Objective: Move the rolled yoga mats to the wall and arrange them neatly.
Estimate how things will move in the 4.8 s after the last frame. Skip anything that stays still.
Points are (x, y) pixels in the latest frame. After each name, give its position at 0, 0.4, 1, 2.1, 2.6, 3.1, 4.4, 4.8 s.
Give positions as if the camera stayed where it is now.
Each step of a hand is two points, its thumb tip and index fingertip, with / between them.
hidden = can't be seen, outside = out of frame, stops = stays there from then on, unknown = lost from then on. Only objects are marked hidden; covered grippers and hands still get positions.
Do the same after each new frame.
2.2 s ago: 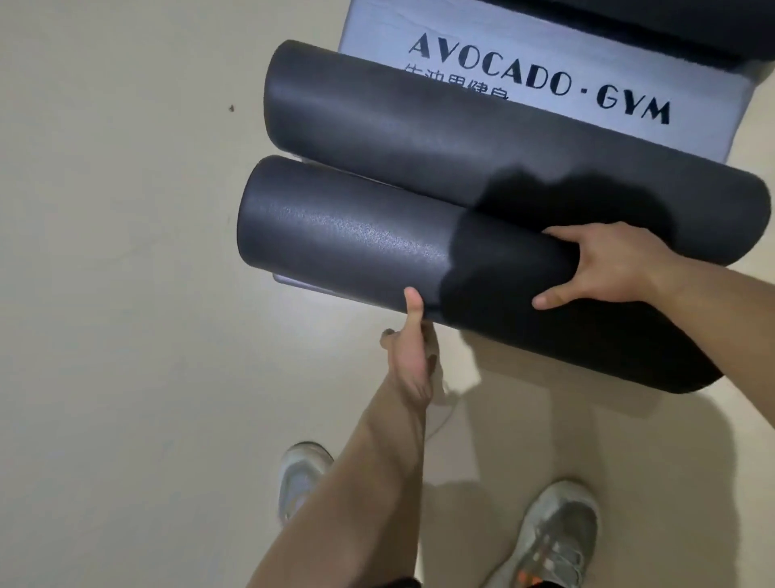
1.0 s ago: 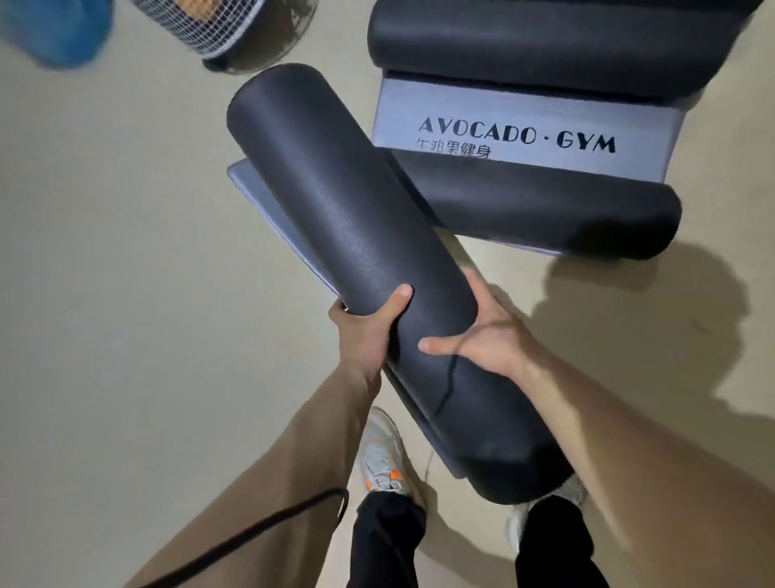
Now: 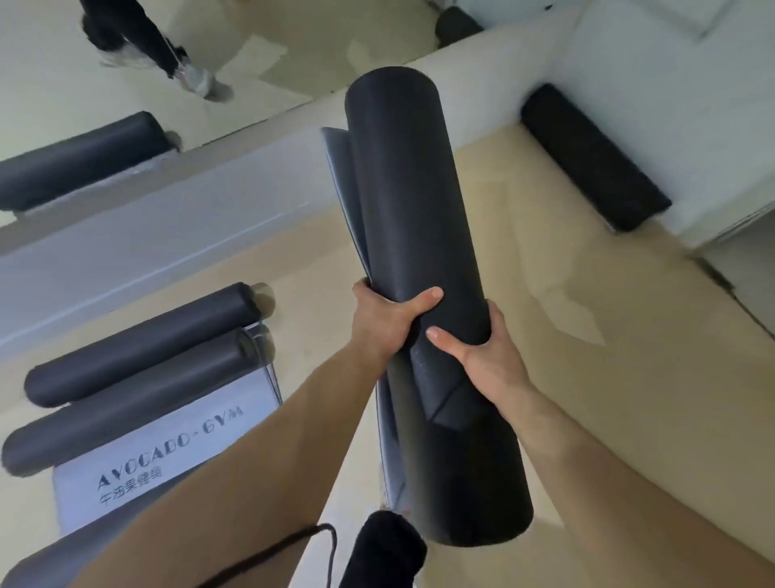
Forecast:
rolled black yoga mat: (434, 297) (526, 225) (544, 205) (555, 162) (562, 175) stops
rolled black yoga mat: (85, 548) (85, 548) (85, 548) (85, 548) (85, 548) (85, 548) (138, 522) (128, 530)
left hand: (442, 288)/(381, 280) (554, 174)/(501, 182) (562, 169)/(531, 179) (541, 159)/(511, 156) (464, 207)/(426, 210) (313, 472)/(269, 489) (48, 551)/outside (53, 556)/(16, 583)
right hand: (426, 328)/(466, 296) (548, 196)/(566, 202) (563, 176)/(572, 184) (563, 158)/(570, 140) (474, 197)/(464, 175) (322, 428)/(298, 393) (246, 453)/(280, 440) (218, 477)/(277, 452)

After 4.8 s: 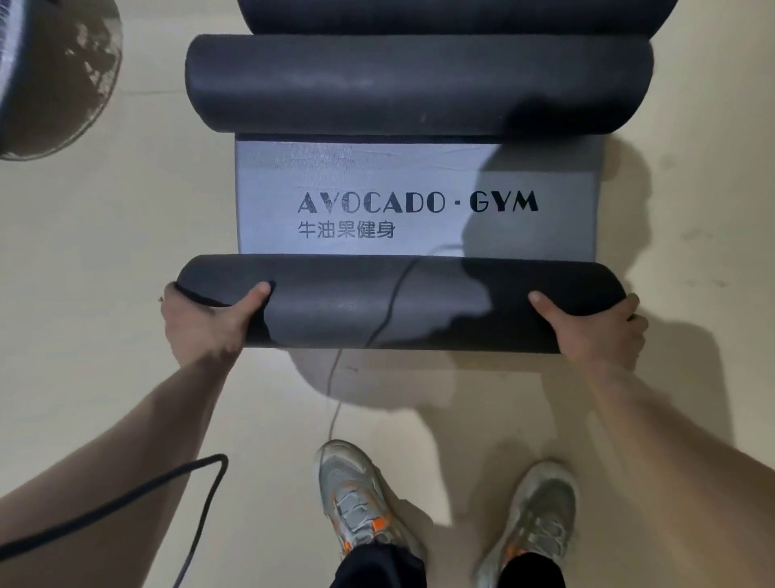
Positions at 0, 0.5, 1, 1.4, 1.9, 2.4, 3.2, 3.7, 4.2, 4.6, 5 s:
rolled black yoga mat: (402, 303) (396, 308) (372, 306) (370, 321) (359, 332) (432, 267) hidden outside outside outside outside
left hand: (266, 280)/(197, 288) (272, 287)/(168, 299) (326, 305)/(323, 324) (308, 315)/(331, 330) (350, 321)/(341, 324) (419, 171)/(329, 189) unknown
right hand: (533, 291)/(626, 300) (507, 305)/(569, 266) (415, 338)/(402, 259) (415, 347)/(397, 284) (379, 375)/(376, 279) (412, 394)/(447, 194) unknown

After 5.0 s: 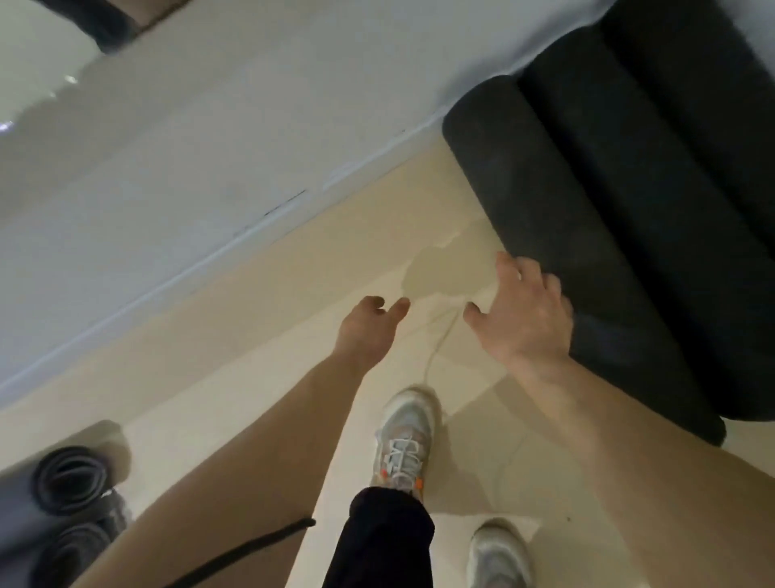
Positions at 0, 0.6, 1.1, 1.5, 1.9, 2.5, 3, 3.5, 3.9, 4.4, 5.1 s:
rolled black yoga mat: (54, 560) (54, 560) (54, 560) (29, 544) (69, 516) (63, 572) outside outside outside outside outside
left hand: (405, 296)/(382, 300) outside outside outside outside outside outside outside outside outside outside
right hand: (463, 301)/(501, 248) outside outside outside outside outside outside outside outside outside outside

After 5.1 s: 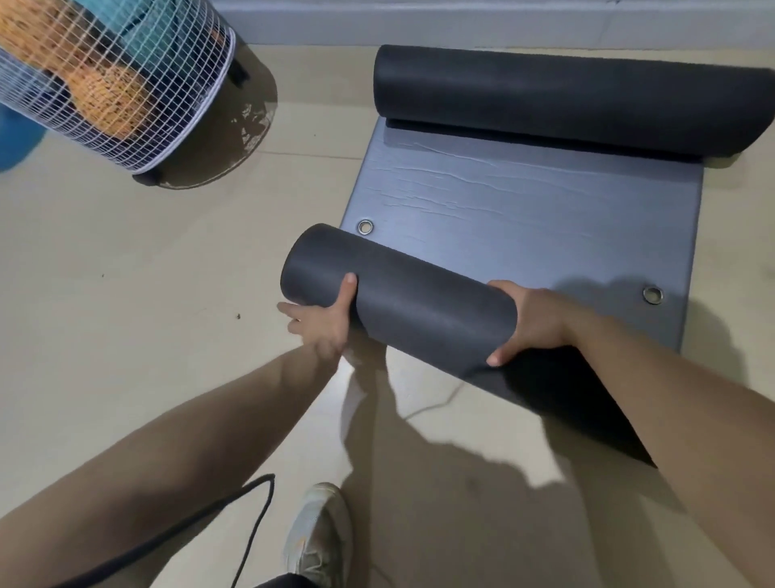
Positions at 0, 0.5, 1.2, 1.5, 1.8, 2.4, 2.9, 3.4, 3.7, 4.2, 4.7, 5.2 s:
rolled black yoga mat: (466, 333) (426, 394) hidden hidden hidden outside outside outside outside hidden hidden hidden
left hand: (350, 274)/(293, 305) (394, 345)/(406, 367) unknown
right hand: (487, 369)/(483, 291) (431, 426)/(457, 352) unknown

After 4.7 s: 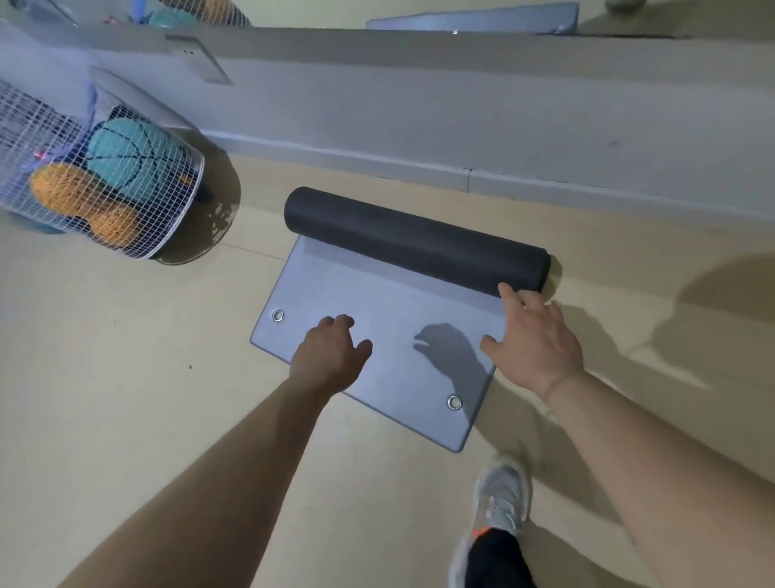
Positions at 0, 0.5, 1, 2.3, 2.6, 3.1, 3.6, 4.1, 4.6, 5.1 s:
rolled black yoga mat: (418, 240) (432, 256) (424, 300) (385, 366) (384, 369) (387, 373) (384, 362) (369, 387) (524, 457) outside
left hand: (364, 339)/(346, 319) (398, 211)/(386, 196) (366, 266)/(360, 256) (273, 319)/(228, 311) (265, 324)/(234, 314) (268, 342)/(232, 310) (300, 363)/(305, 382) (317, 379)/(321, 376) (600, 456)/(562, 439) outside
right hand: (484, 334)/(504, 281) (436, 233)/(452, 218) (400, 268)/(413, 266) (416, 395)/(484, 416) (418, 400)/(493, 426) (361, 411)/(426, 374) (327, 387)/(358, 356) (310, 406)/(345, 379) (561, 485)/(622, 466) outside

